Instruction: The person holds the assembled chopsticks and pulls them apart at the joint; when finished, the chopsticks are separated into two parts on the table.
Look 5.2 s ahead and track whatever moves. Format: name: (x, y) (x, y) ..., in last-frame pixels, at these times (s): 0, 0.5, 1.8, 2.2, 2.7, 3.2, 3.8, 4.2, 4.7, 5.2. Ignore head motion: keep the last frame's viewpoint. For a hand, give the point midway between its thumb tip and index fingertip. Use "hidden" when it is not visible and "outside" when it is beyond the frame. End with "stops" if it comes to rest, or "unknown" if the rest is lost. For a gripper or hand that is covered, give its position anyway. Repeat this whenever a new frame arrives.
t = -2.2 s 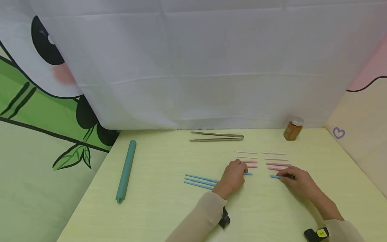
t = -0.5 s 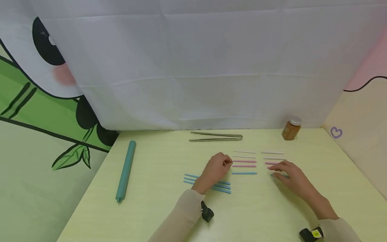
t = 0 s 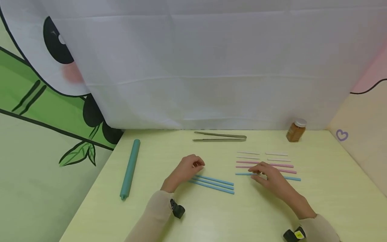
blue chopstick tip half: (199, 177) (199, 177) (210, 171) (212, 170) (199, 163) (217, 170) (242, 179) (248, 182) (250, 181) (252, 181)
blue chopstick handle half: (221, 182) (222, 181) (233, 174) (234, 173) (257, 172) (280, 177) (291, 184) stops
left hand: (199, 167) (196, 174) (214, 173) (213, 171) (201, 165) (219, 171) (238, 178) (243, 180) stops
right hand: (244, 174) (225, 182) (220, 175) (224, 174) (244, 173) (270, 176) (281, 182) stops

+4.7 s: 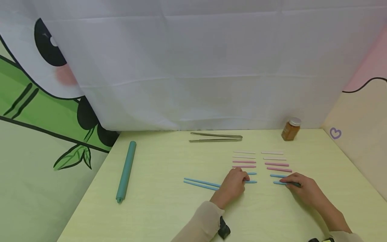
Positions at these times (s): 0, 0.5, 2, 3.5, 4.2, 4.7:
blue chopstick tip half: (245, 182) (246, 182) (244, 195) stops
blue chopstick handle half: (215, 185) (215, 185) (215, 185) (218, 187) (225, 189) hidden
left hand: (241, 180) (242, 180) (186, 177) (193, 176) (207, 183) unknown
right hand: (277, 183) (277, 183) (228, 187) (218, 185) (212, 185) unknown

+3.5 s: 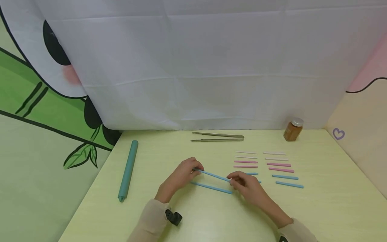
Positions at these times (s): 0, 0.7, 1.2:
blue chopstick tip half: (202, 171) (210, 176) hidden
left hand: (197, 172) (211, 179) unknown

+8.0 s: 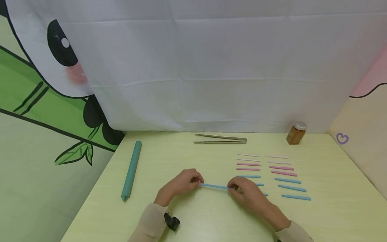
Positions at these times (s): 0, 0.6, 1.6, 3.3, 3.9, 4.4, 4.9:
blue chopstick tip half: (201, 184) (207, 184) (208, 183) (216, 181) (216, 182) (164, 173) (191, 190)
blue chopstick handle half: (225, 188) (230, 187) (232, 186) (240, 184) (241, 185) (294, 192) (303, 211)
left hand: (196, 183) (208, 185) (211, 184) (216, 183) (216, 184) (164, 173) (190, 189)
right hand: (222, 188) (218, 186) (221, 187) (229, 185) (230, 185) (284, 190) (293, 208)

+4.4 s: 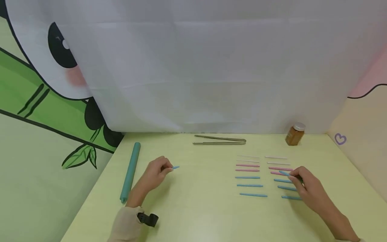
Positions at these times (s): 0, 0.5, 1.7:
blue chopstick tip half: (168, 169) (196, 182) hidden
blue chopstick handle half: (292, 176) (302, 193) hidden
left hand: (168, 168) (195, 182) unknown
right hand: (283, 175) (292, 191) unknown

